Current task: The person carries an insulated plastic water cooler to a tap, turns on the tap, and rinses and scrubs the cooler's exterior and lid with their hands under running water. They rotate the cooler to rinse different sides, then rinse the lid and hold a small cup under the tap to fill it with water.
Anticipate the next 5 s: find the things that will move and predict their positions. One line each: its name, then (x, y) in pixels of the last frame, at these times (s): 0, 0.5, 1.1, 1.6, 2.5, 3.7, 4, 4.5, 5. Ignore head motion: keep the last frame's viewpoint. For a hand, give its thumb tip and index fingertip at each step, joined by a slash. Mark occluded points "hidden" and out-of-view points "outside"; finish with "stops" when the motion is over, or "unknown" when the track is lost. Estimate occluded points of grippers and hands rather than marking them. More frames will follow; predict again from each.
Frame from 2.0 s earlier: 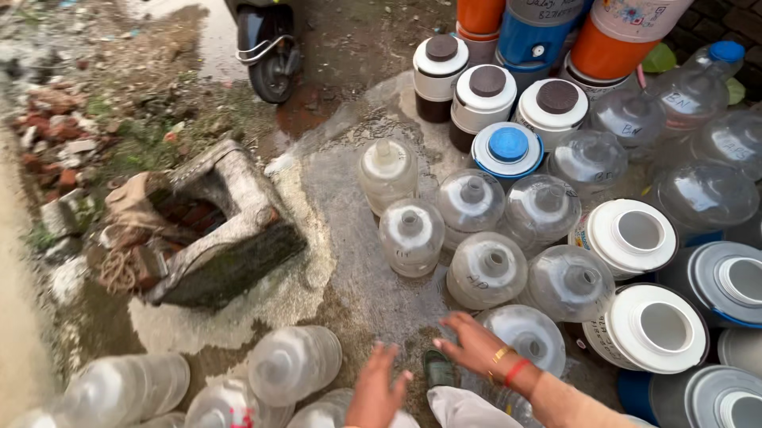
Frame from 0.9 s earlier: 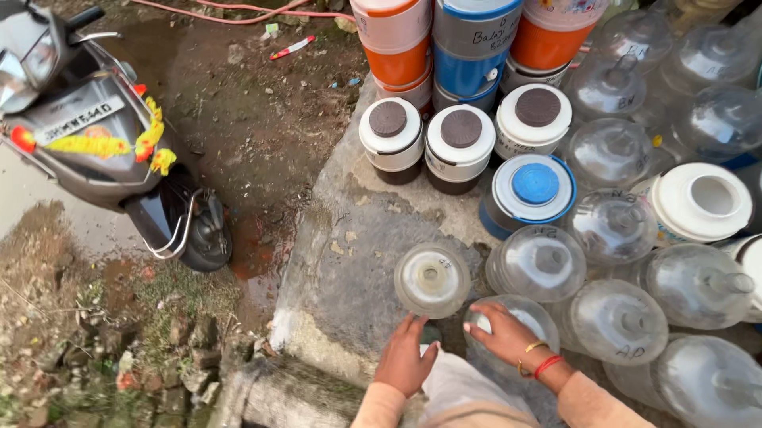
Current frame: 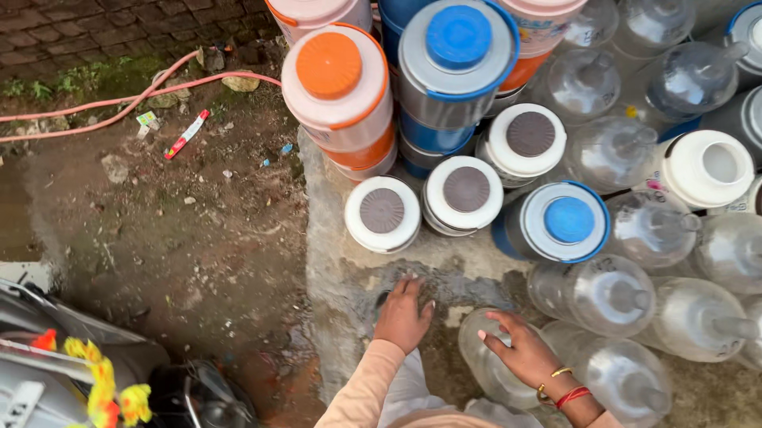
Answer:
pink and orange water cooler: (341, 97) (341, 97) (341, 97) (343, 112) (365, 187) outside outside outside outside
left hand: (428, 305)/(418, 279) (393, 266)/(388, 241) (361, 181)/(356, 161) (306, 137)/(309, 123) (346, 132)/(348, 108) outside outside outside outside
right hand: (481, 335)/(487, 312) (439, 273)/(449, 258) (392, 151)/(407, 153) (347, 100)/(394, 101) (334, 177)/(349, 179) outside outside outside outside

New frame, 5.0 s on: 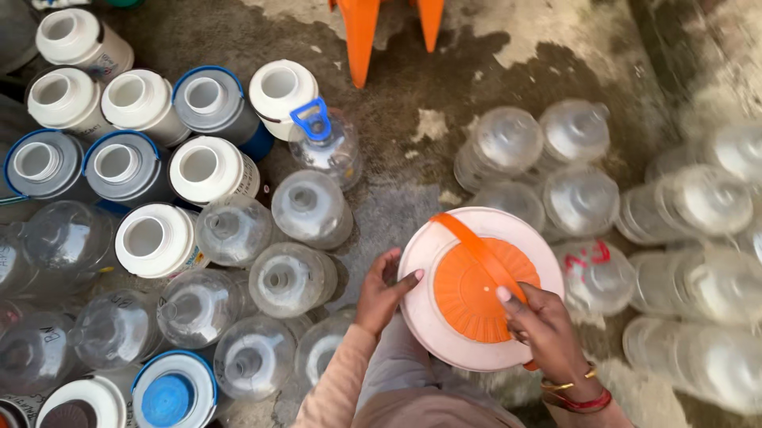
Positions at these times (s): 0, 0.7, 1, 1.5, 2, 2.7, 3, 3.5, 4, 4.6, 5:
pink and orange water cooler: (481, 289) outside outside outside outside outside outside outside outside outside outside
left hand: (417, 274)/(400, 249) (366, 20)/(346, 6) outside outside outside outside outside (238, 23)/(244, 30) (295, 52)/(301, 58) (281, 57)/(287, 66) (218, 65)/(224, 78)
right hand: (505, 294)/(508, 313) outside/(462, 7) outside outside outside outside outside outside outside outside outside

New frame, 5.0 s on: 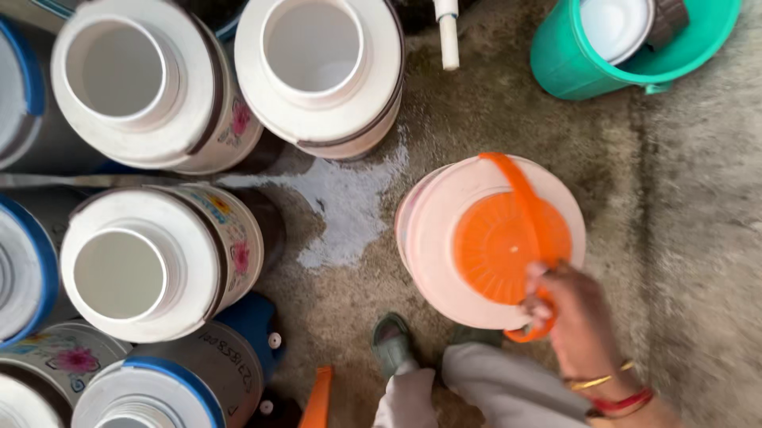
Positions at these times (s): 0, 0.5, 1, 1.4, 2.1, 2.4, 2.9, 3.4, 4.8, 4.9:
pink and orange water cooler: (491, 241) (480, 214) (467, 203) (471, 194) (486, 206) (486, 206) (486, 206) (486, 206) (467, 205) (467, 206)
white and brown lidless water cooler: (320, 74) (320, 74) (320, 74) (320, 74) (320, 74) (329, 72) (298, 54) hidden (703, 218) (698, 212)
left hand: (307, 376)/(297, 368) (422, 199)/(398, 168) (419, 191)/(391, 158) (421, 225)/(406, 180) (319, 161)/(318, 153) (308, 171)/(312, 167) (286, 186)/(294, 181) (383, 169)/(357, 133) (518, 200)/(493, 142) (518, 201)/(492, 143)
right hand: (543, 271)/(535, 280) (488, 218)/(483, 236) (538, 182)/(558, 152) (529, 170)/(569, 149) (363, 37)/(378, 46) (366, 42)/(386, 39) outside unknown

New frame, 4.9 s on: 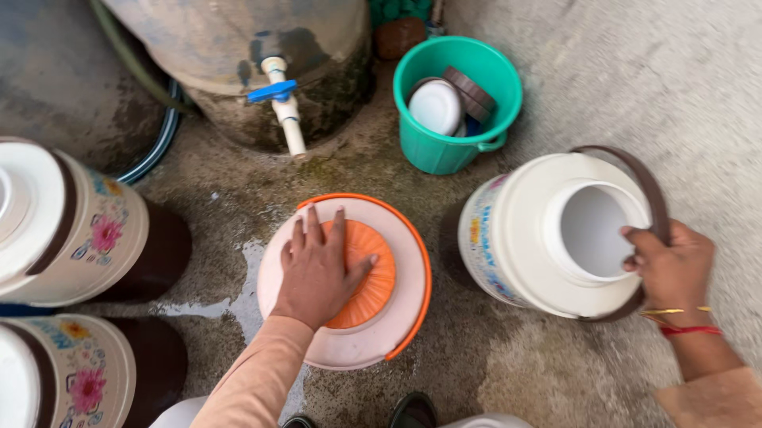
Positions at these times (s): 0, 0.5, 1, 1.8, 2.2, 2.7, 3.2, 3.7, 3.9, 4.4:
pink and orange water cooler: (344, 282) (361, 276) (380, 276) (368, 290) (371, 286) (378, 286) (391, 287) (400, 278) (414, 278) (422, 281)
white and brown lidless water cooler: (550, 235) (538, 218) (507, 203) stops
blue tap handle: (273, 92) (273, 92) (273, 92) (294, 92) (299, 95) (281, 101) stops
left hand: (373, 259)/(335, 210) (325, 278)/(287, 228) (304, 249)/(294, 223) (311, 257)/(299, 235) (309, 256)/(295, 236) (311, 254)/(296, 240) (311, 253)/(296, 236) (335, 261)/(321, 245) (311, 266)/(313, 265) (314, 314)/(339, 319)
right hand: (630, 231)/(633, 243) (645, 213)/(669, 206) unknown

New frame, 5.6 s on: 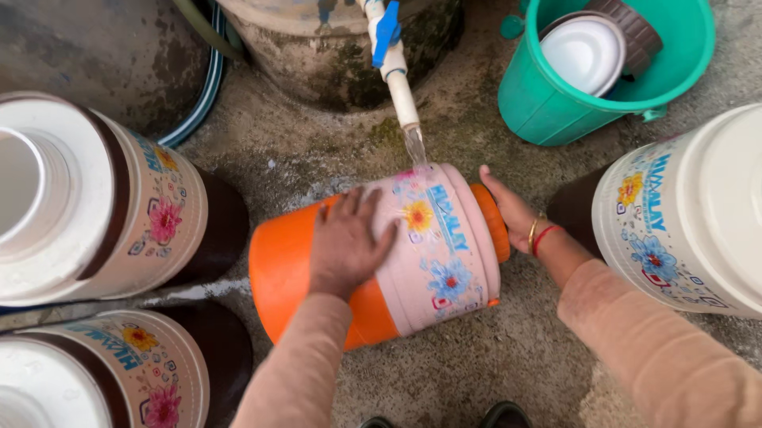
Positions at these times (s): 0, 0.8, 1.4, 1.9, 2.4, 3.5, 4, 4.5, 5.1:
pink and orange water cooler: (379, 256) (378, 258) (373, 250) (363, 263) (381, 266) (359, 252) (376, 264) (384, 259) (408, 235)
left hand: (393, 221)/(372, 188) (376, 214)/(367, 196) (381, 218)/(370, 189) (375, 224)/(365, 196) (382, 264)/(351, 221) (381, 246)/(335, 199) (418, 283)/(382, 223) (375, 205)/(365, 182) (380, 150)/(349, 130)
right hand: (485, 171)/(459, 196) (410, 141)/(416, 160) (438, 204)/(445, 181) (400, 175)/(411, 174) (386, 196)/(390, 164) (399, 190)/(394, 154) (395, 173)/(404, 157) (438, 248)/(449, 207) (464, 178)/(473, 178)

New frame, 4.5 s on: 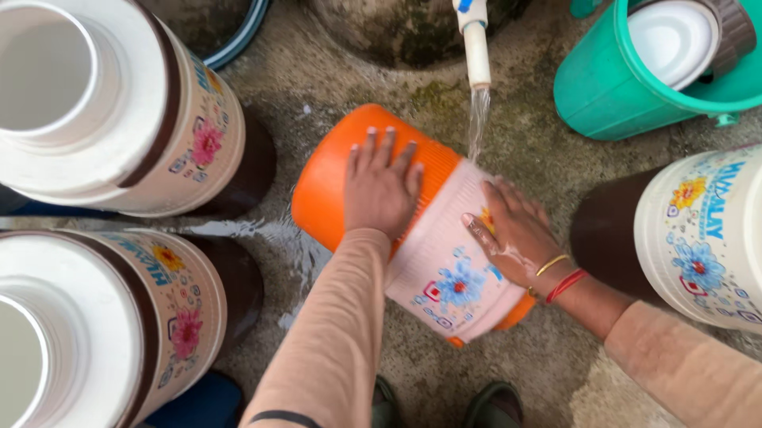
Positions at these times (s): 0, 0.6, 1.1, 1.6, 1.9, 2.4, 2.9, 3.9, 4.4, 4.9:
pink and orange water cooler: (417, 224) (442, 204) (430, 217) (440, 226) (429, 226) (408, 226) (393, 211) (383, 208) (381, 209) (385, 219)
left hand: (421, 167)/(413, 142) (434, 111)/(406, 84) (427, 122)/(381, 114) (484, 180)/(477, 127) (472, 194)/(438, 156) (438, 227)/(391, 179) (375, 208)/(348, 169) (382, 173)/(357, 149) (379, 180)/(355, 152) (378, 205)/(353, 170)
right hand: (474, 222)/(491, 183) (511, 156)/(515, 159) (459, 233)/(489, 199) (491, 136)/(511, 108) (508, 171)/(536, 160) (473, 168)/(476, 137) (436, 225)/(436, 173) (431, 139)/(445, 136) (432, 134)/(447, 145) (435, 142)/(446, 147)

